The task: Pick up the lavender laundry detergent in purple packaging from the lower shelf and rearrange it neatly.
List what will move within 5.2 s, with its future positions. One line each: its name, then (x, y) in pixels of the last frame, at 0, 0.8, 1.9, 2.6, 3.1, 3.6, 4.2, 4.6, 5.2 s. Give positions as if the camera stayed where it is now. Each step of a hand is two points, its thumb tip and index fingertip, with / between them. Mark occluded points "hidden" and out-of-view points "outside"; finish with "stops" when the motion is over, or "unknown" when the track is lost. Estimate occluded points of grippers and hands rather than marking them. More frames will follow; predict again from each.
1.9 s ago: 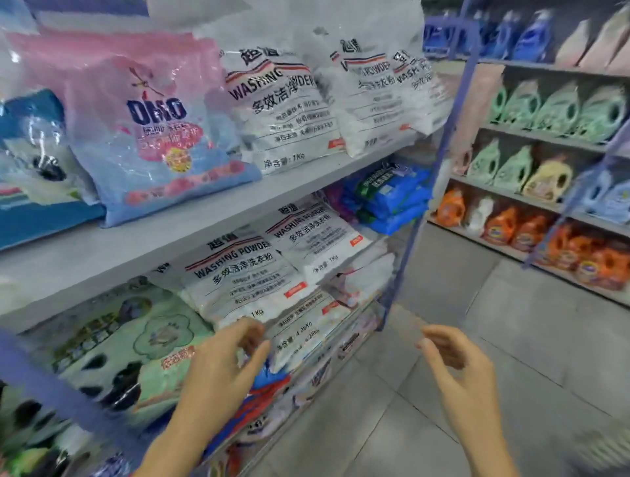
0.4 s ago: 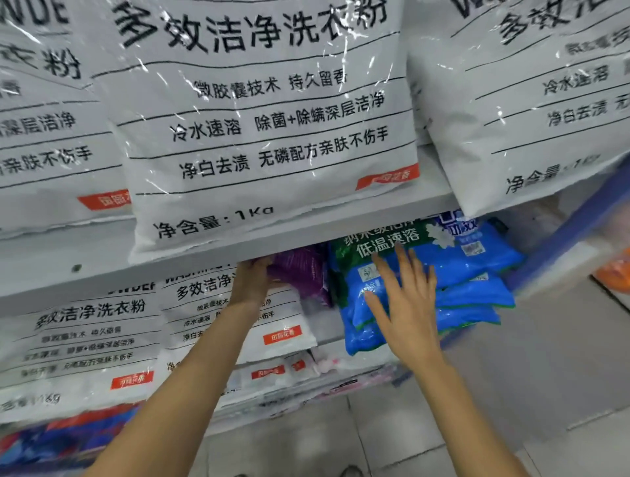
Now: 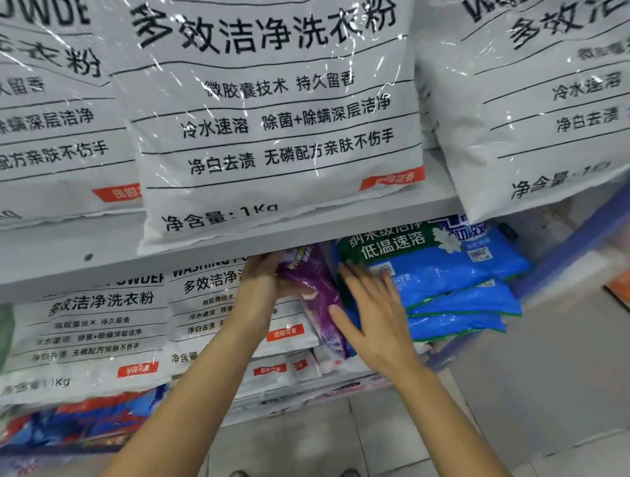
purple lavender detergent bag: (315, 288) (324, 307) hidden hidden hidden outside outside outside outside
left hand: (294, 258)/(297, 251) (297, 323)/(295, 303) outside unknown
right hand: (333, 298)/(339, 267) (370, 286)/(359, 282) outside unknown

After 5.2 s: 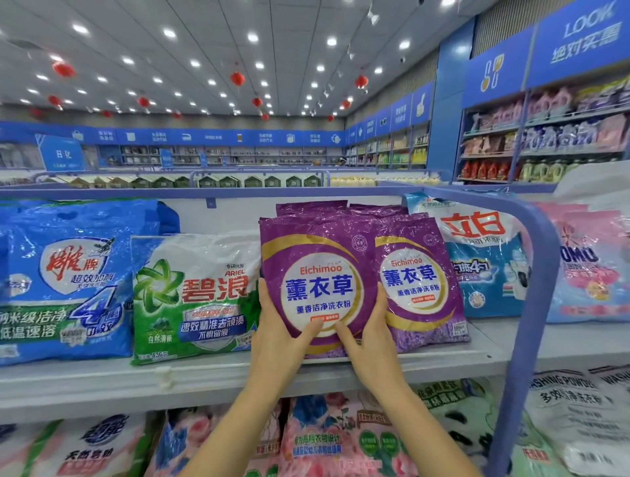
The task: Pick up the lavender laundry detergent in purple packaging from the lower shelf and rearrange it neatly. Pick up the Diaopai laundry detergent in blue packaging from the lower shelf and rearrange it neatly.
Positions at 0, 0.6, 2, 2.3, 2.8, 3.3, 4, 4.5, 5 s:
left hand: (324, 312)/(267, 268) (320, 360)/(312, 313) (170, 447)/(156, 404) outside unknown
right hand: (331, 318)/(378, 277) (322, 350)/(330, 306) (271, 372)/(276, 333) (78, 472)/(85, 447) outside outside outside outside outside

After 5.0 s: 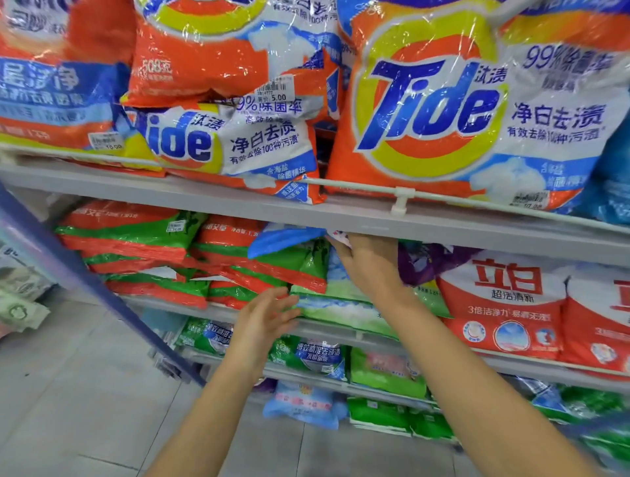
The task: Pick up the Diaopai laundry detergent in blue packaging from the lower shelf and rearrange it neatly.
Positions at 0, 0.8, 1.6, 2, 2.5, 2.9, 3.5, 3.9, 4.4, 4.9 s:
blue Diaopai detergent bag: (293, 239) (355, 298) outside outside hidden hidden outside outside outside outside
left hand: (278, 285)/(289, 288) (383, 393)/(376, 321) outside unknown
right hand: (329, 241)/(339, 231) (357, 323)/(373, 287) outside unknown

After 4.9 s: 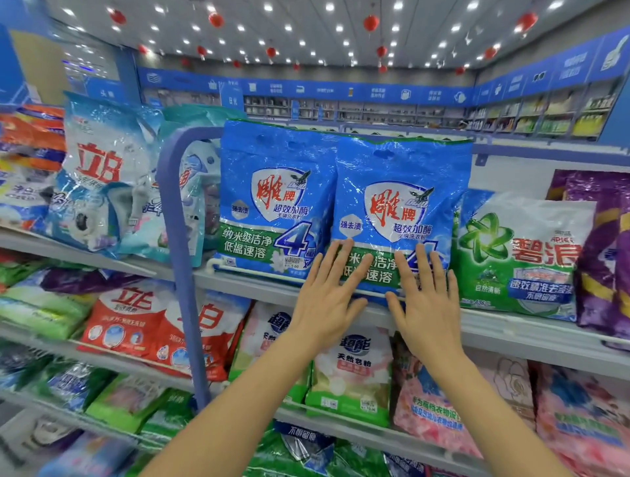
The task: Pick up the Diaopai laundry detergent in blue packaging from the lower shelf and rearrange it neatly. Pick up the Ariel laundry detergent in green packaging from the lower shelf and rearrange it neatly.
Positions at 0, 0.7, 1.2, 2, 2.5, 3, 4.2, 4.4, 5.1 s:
green and white Ariel detergent bag: (81, 262) (81, 262) (81, 262) (81, 262) (60, 260) (35, 258) outside outside outside
left hand: (364, 295)/(367, 250) (9, 381)/(12, 348) outside outside outside outside unknown
right hand: (390, 286)/(402, 250) (161, 327)/(179, 305) (7, 368)/(8, 373) (47, 289)/(51, 295) unknown

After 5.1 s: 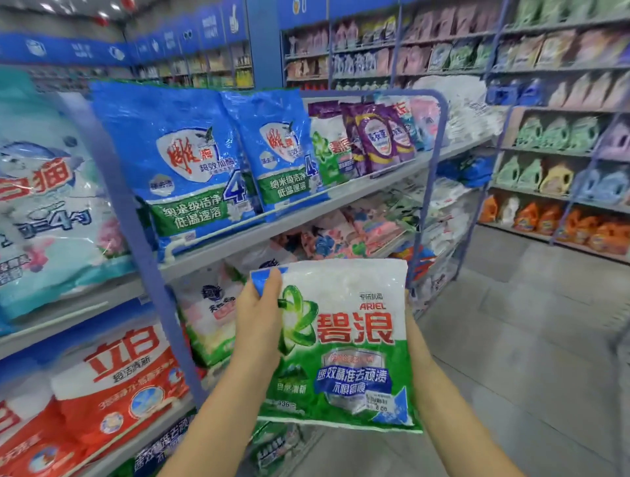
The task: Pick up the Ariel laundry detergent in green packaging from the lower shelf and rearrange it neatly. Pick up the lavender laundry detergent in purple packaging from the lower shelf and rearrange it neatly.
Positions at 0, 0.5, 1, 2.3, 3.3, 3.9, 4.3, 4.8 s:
green and white Ariel detergent bag: (337, 342) (364, 205) (357, 136) (344, 149) stops
left hand: (280, 262)/(291, 273) (335, 156)/(334, 175) (338, 93)/(341, 110) (353, 197)/(348, 170) (187, 450)/(184, 439) unknown
right hand: (396, 272)/(357, 277) (406, 167)/(398, 171) (383, 93)/(379, 98) (353, 181)/(347, 160) (296, 249)/(295, 251) outside outside outside

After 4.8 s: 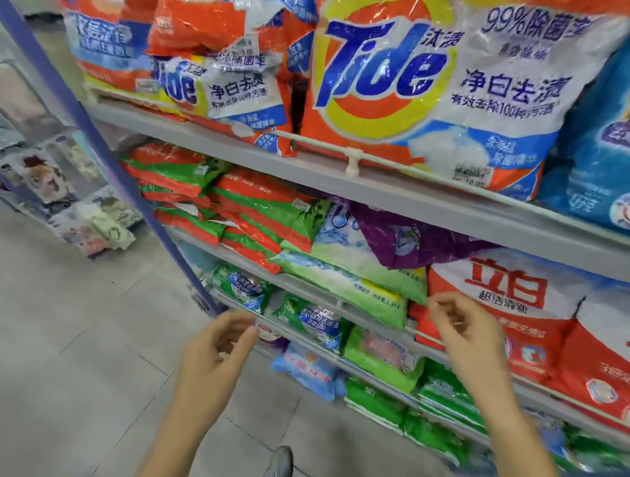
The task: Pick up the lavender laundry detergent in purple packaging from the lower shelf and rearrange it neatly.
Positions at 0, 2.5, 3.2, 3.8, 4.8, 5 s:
purple lavender detergent bag: (413, 241) (450, 322) outside hidden hidden hidden
left hand: (265, 324)/(261, 319) (346, 327)/(377, 315) outside/(556, 453) unknown
right hand: (422, 300)/(420, 299) (554, 323)/(487, 301) outside unknown

